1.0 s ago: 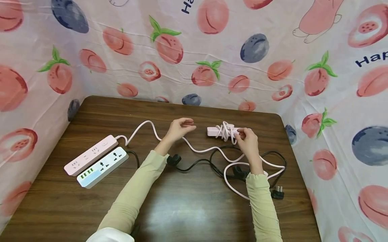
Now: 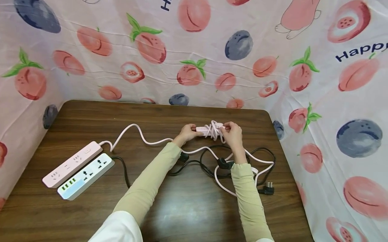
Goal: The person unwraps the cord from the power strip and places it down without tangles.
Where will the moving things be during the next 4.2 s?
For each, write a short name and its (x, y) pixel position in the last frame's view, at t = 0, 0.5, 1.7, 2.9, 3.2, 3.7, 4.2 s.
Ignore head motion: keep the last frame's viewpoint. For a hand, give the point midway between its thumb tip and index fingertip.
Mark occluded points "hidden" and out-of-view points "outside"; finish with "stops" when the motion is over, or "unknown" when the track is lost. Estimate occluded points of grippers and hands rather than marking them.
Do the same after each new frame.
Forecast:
pink power strip with cord: (214, 130) (215, 131) (212, 128) (176, 126) (172, 130) (172, 133) (174, 136)
left hand: (193, 129) (198, 133) (193, 129) (157, 131) (150, 134) (149, 138) (152, 139)
right hand: (215, 126) (216, 128) (217, 128) (182, 121) (174, 125) (171, 131) (174, 134)

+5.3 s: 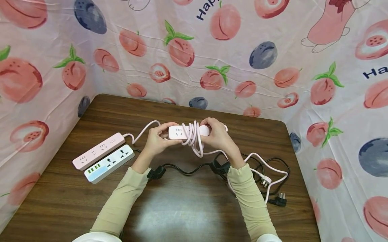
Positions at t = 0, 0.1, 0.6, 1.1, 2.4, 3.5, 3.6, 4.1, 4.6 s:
pink power strip with cord: (194, 132) (194, 132) (190, 127) (185, 123) (183, 127) (170, 123) (171, 123) (173, 125) (176, 125)
left hand: (172, 133) (172, 133) (169, 129) (162, 126) (161, 129) (148, 126) (148, 126) (150, 127) (153, 127)
right hand: (193, 132) (193, 132) (196, 129) (207, 136) (232, 138) (250, 158) (249, 160) (246, 163) (236, 148)

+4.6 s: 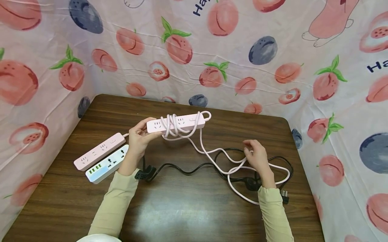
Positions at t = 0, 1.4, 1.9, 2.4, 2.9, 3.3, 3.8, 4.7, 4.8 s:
pink power strip with cord: (176, 124) (170, 129) (172, 125) (166, 119) (165, 116) (169, 121) (167, 119) (172, 127) (173, 130)
left hand: (153, 126) (147, 130) (149, 126) (145, 121) (142, 118) (144, 122) (142, 121) (148, 125) (150, 127)
right hand: (237, 145) (208, 139) (212, 129) (229, 130) (224, 148) (236, 133) (229, 153) (198, 127) (202, 123)

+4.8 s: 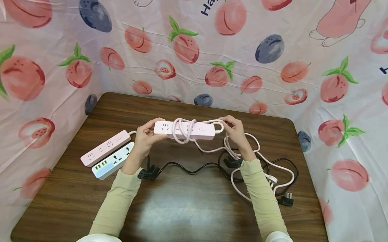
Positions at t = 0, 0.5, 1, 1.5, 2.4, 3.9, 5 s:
pink power strip with cord: (184, 130) (183, 129) (174, 119) (170, 125) (158, 117) (162, 118) (170, 132)
left hand: (161, 128) (160, 128) (151, 120) (146, 125) (134, 121) (137, 120) (144, 128)
right hand: (212, 122) (230, 130) (223, 144) (244, 120) (255, 141) (189, 135) (210, 116)

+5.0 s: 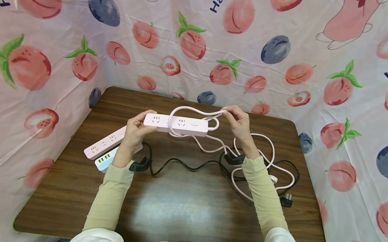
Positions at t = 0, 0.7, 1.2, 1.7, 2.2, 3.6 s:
pink power strip with cord: (176, 124) (158, 110) (142, 109) (139, 109) (143, 106) hidden
left hand: (151, 120) (135, 112) (119, 111) (116, 110) (122, 106) unknown
right hand: (215, 111) (220, 145) (236, 140) (245, 137) (243, 138) unknown

